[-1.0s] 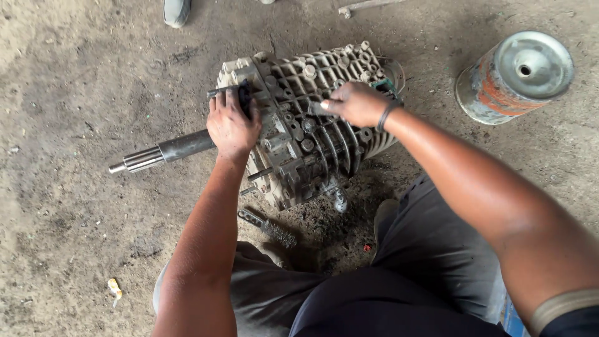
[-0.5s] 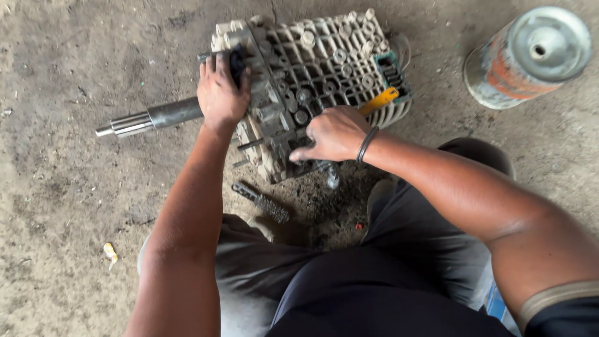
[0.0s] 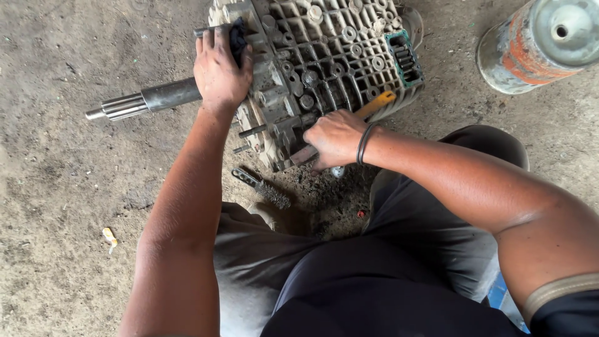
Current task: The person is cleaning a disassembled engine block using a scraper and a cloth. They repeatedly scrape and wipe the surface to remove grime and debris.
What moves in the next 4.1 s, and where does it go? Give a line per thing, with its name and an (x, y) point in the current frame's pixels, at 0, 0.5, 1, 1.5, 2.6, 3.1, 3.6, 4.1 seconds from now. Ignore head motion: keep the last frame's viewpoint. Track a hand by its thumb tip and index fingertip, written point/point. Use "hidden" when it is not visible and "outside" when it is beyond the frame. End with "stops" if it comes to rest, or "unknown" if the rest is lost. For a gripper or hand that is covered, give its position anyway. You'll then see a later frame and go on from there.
yellow and white flat scraper blade: (344, 128) (349, 76) (369, 66) (352, 63) (375, 6) outside (369, 26) (352, 52)
dark blue cloth: (237, 41) (248, 61) (262, 71) (256, 63) (250, 56) stops
left hand: (245, 48)/(220, 25) (248, 53)/(244, 57) (253, 48)/(245, 40) (234, 39)/(226, 27) (228, 36)/(221, 28) stops
right hand: (319, 171)/(331, 147) (321, 86)/(334, 62) (341, 40)/(340, 41) (343, 56)/(332, 53) (329, 31)/(330, 30) (330, 38)/(341, 37) (318, 50)/(326, 54) (318, 53)/(335, 66)

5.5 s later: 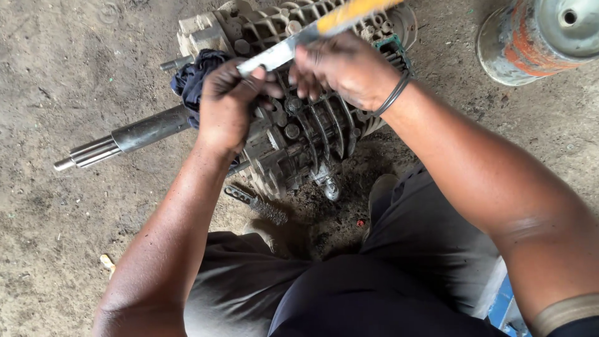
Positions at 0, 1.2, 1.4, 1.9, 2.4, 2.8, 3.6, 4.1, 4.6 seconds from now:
yellow and white flat scraper blade: (316, 31) (326, 29) (329, 32) (343, 30) (342, 46) (350, 29) (318, 37) (346, 35) (342, 17)
dark blue cloth: (195, 82) (186, 127) (171, 123) (171, 123) (235, 112) (235, 110) (231, 108) stops
left hand: (258, 71)/(265, 75) (250, 79)/(233, 57) (254, 69)/(250, 58) (262, 93)/(289, 48) (226, 68)/(228, 77) (229, 70)/(226, 80) (225, 68)/(224, 78) (228, 66)/(224, 76) (221, 66)/(220, 74)
right hand: (300, 53)/(295, 60) (310, 56)/(303, 55) (306, 60)/(302, 53) (309, 61)/(313, 52) (300, 62)/(293, 58) (305, 65)/(300, 63) (295, 52)/(290, 50) (297, 55)/(288, 53) (299, 48)/(291, 49)

